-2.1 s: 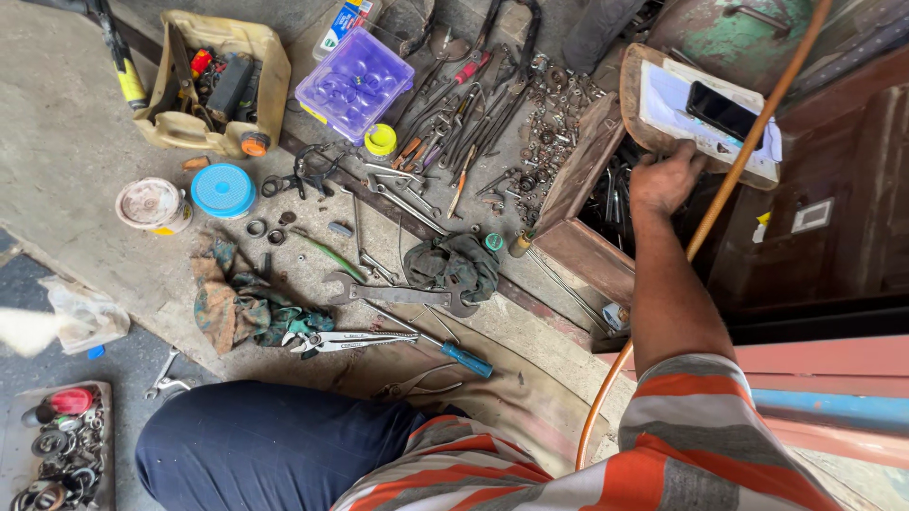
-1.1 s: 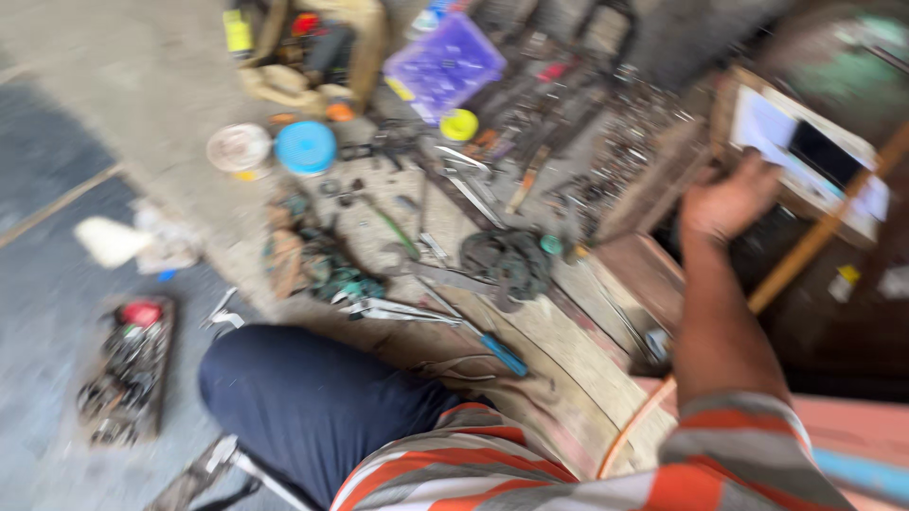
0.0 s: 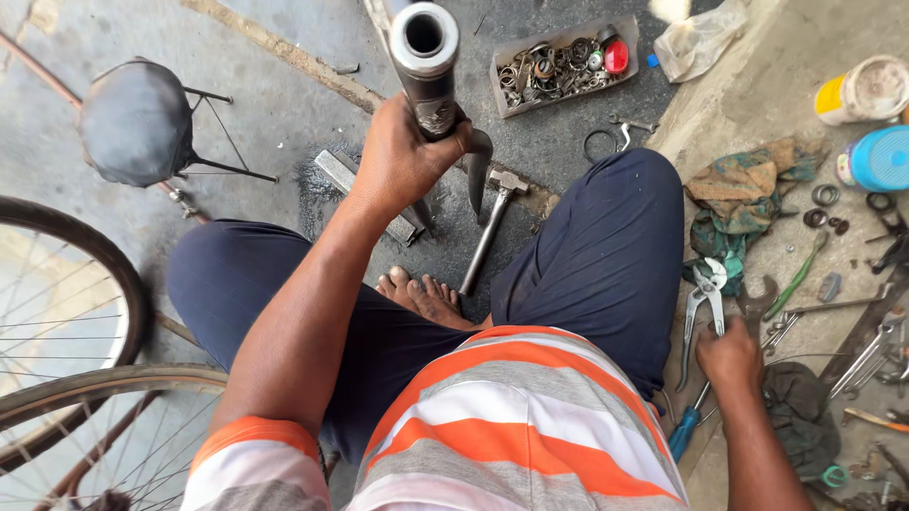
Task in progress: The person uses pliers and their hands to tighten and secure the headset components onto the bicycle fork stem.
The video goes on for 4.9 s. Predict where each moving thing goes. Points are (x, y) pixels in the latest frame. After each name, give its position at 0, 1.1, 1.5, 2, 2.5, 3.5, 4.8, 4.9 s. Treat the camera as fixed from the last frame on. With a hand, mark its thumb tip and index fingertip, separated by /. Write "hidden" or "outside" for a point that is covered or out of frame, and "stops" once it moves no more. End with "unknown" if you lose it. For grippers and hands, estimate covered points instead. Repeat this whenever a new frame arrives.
silver tongue-and-groove pliers: (702, 319) (746, 320) (657, 172) (552, 33) outside outside (522, 83) (517, 74)
black bicycle frame with fork: (419, 64) (418, 24) outside outside outside outside outside outside
silver headset locknut: (423, 37) (461, 64) (457, 71) (461, 80) (467, 84) (459, 84) (460, 72) (463, 76)
left hand: (469, 133)/(455, 121) (467, 157)/(450, 133) (471, 162)/(452, 137) (474, 158)/(451, 133) (477, 158)/(455, 139) (474, 158)/(456, 137) (465, 151)/(451, 138) (468, 151)/(449, 137)
right hand: (705, 327)/(727, 321) (706, 313)/(712, 299) (633, 250)/(617, 229) (619, 84)/outside outside outside (644, 147)/(666, 108) (634, 117)/(650, 80)

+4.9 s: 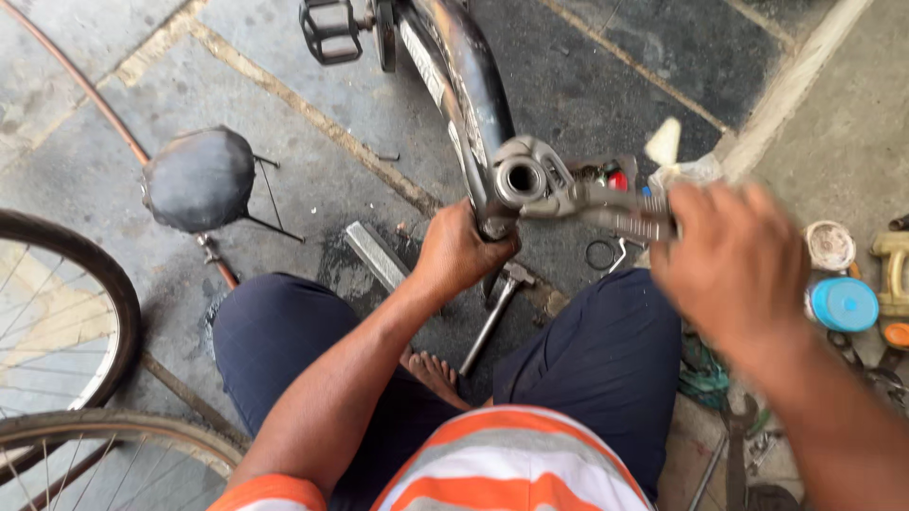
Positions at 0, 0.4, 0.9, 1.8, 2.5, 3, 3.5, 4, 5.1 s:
silver tongue-and-groove pliers: (589, 199) (570, 132) (569, 103) (562, 134) (557, 128) (571, 149) (580, 161) (568, 150) (562, 143)
silver headset locknut: (521, 179) (518, 186) (522, 185) (517, 191) (516, 192) (514, 189) (517, 189) (518, 192) (517, 202)
right hand: (659, 236)/(676, 212) (578, 90)/(619, 76) (601, 120)/(600, 92) (573, 86)/(578, 65) (546, 96)/(589, 62) (581, 122)/(639, 109) (600, 140)/(648, 133) (567, 118)/(630, 106) (557, 103)/(573, 83)

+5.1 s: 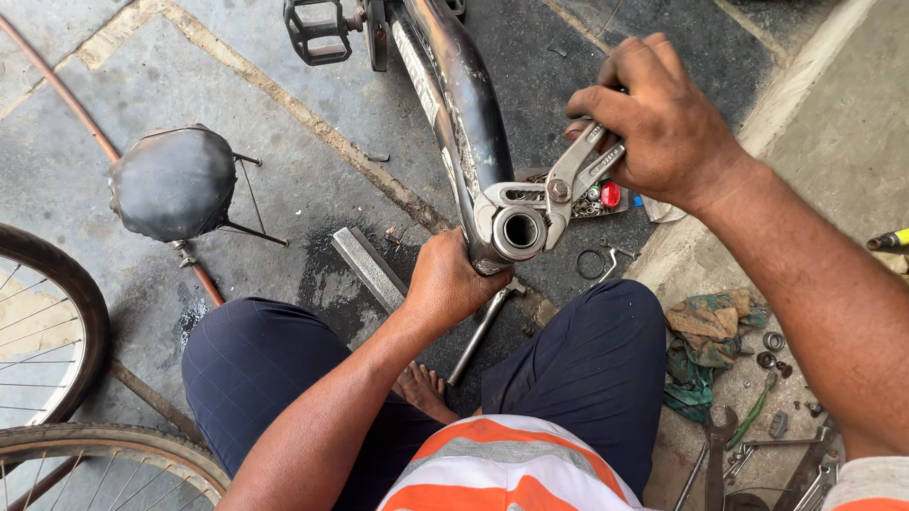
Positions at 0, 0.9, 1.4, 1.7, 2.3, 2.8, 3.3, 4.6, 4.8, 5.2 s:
silver tongue-and-groove pliers: (568, 173) (563, 168) (591, 245) (647, 192) (664, 412) hidden hidden hidden hidden hidden
black bicycle frame with fork: (466, 121) (462, 117) (468, 116) (467, 117) (471, 109) (546, 190) (511, 222) (482, 209) (432, 233) (409, 240)
silver headset locknut: (520, 231) (510, 227) (519, 224) (521, 215) (539, 137) hidden hidden hidden hidden hidden
left hand: (507, 275)/(485, 249) (509, 269)/(490, 241) (509, 269)/(492, 247) (503, 268)/(486, 246) (513, 246)/(495, 220) (509, 197)/(532, 216) (465, 188)/(519, 227) (527, 243)/(481, 215) (493, 215)/(417, 164) (489, 181)/(450, 135)
right hand: (565, 133)/(581, 112) (556, 129)/(613, 116) (638, 264)/(659, 251) (634, 241)/(649, 248) (655, 421)/(675, 409) (557, 288)/(612, 203) (508, 170)/(530, 166) (454, 184)/(481, 183) (506, 299)/(530, 260) (632, 419)/(635, 404)

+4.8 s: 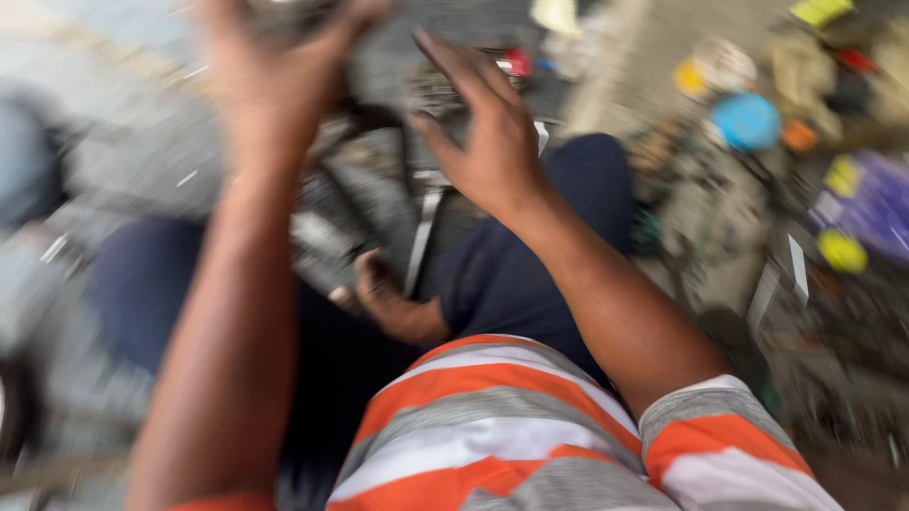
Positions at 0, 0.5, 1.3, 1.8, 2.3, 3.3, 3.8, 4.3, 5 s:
silver tongue-and-groove pliers: hidden hidden (750, 279) (628, 80) outside outside outside outside outside
black bicycle frame with fork: (313, 43) (297, 71) (353, 19) outside outside outside outside outside outside
silver headset locknut: hidden hidden outside outside outside outside outside (375, 4) (388, 27)
left hand: (376, 2)/outside outside outside outside outside outside outside (427, 37)/outside (419, 21)/outside
right hand: (433, 136)/(444, 74) (615, 284)/(617, 270) (742, 295)/(752, 281) (610, 150)/(602, 141) outside outside outside outside outside

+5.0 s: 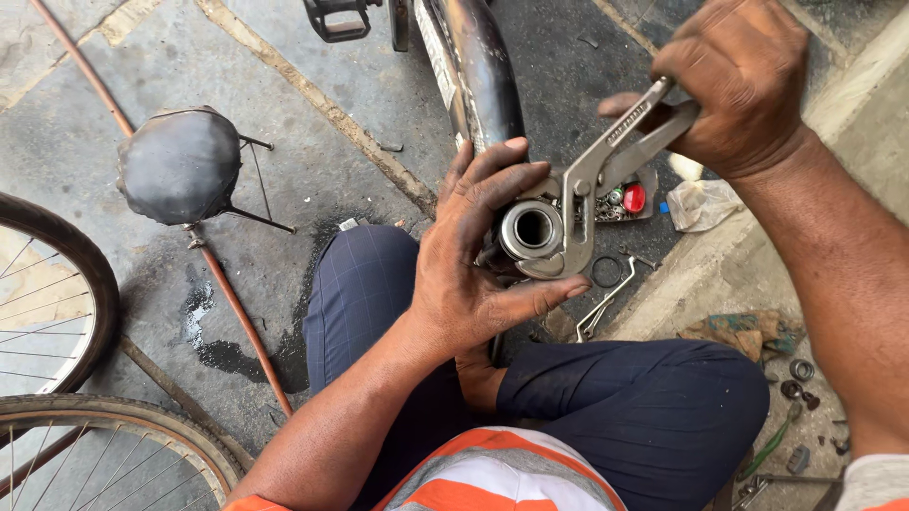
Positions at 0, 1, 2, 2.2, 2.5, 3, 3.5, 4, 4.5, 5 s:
silver tongue-and-groove pliers: (599, 168) (740, 185) (666, 209) (607, 186) (604, 177) (594, 169) (595, 168) (608, 174) (623, 243) (628, 199)
black bicycle frame with fork: (476, 92) (486, 132) (465, 106) (463, 104) (471, 101) (472, 96) (475, 104) (489, 109) stops
silver headset locknut: (533, 229) (538, 237) (521, 218) (516, 225) (525, 229) (523, 228) (526, 231) (538, 219) (546, 207) (553, 201)
left hand: (583, 289)/(535, 179) (558, 318)/(534, 179) (577, 255)/(529, 176) (581, 285)/(489, 137) (578, 251)/(510, 158) (578, 246)/(514, 173) (542, 295)/(447, 157) (515, 286)/(488, 256) stops
right hand: (606, 123)/(670, 77) (698, 267)/(708, 285) (652, 261)/(654, 219) (667, 219)/(639, 153) (696, 133)/(632, 114) (603, 129)/(670, 86) (612, 94)/(684, 82) (628, 119)/(706, 118) (696, 276)/(729, 298) (684, 181)/(714, 176)

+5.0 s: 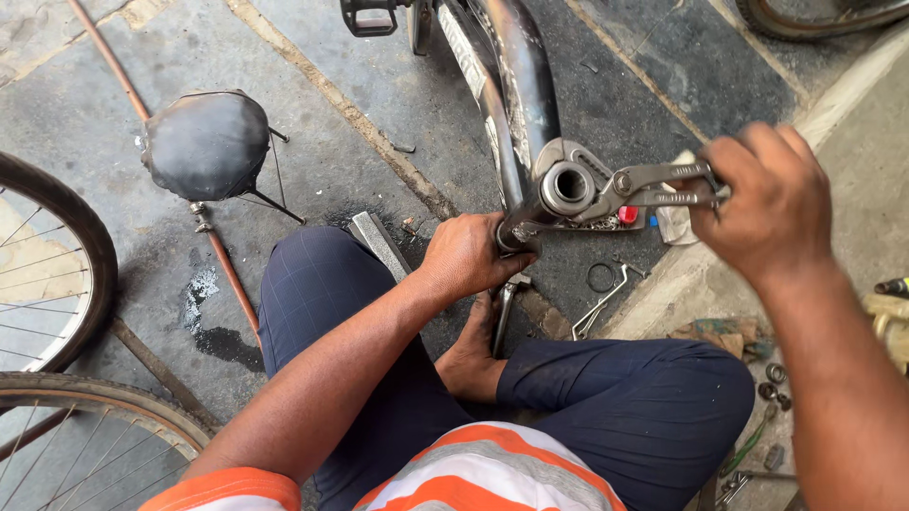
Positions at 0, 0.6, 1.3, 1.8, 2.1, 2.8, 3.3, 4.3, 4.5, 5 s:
silver tongue-and-groove pliers: (636, 185) (618, 154) (612, 98) (603, 150) (607, 151) (614, 165) (623, 234) (605, 150) (619, 165) (622, 228)
silver headset locknut: (568, 186) (559, 206) (539, 212) (550, 206) (551, 208) (543, 199) (556, 195) (544, 203) (543, 193) (552, 188)
right hand: (688, 169)/(714, 164) (646, 99)/(660, 89) (657, 71)/(663, 48) (636, 98)/(612, 60) (614, 103)/(652, 80) (639, 119)/(700, 127) (698, 278)/(717, 277) (614, 100)/(674, 92) (649, 123)/(705, 135) (692, 269)/(723, 268)

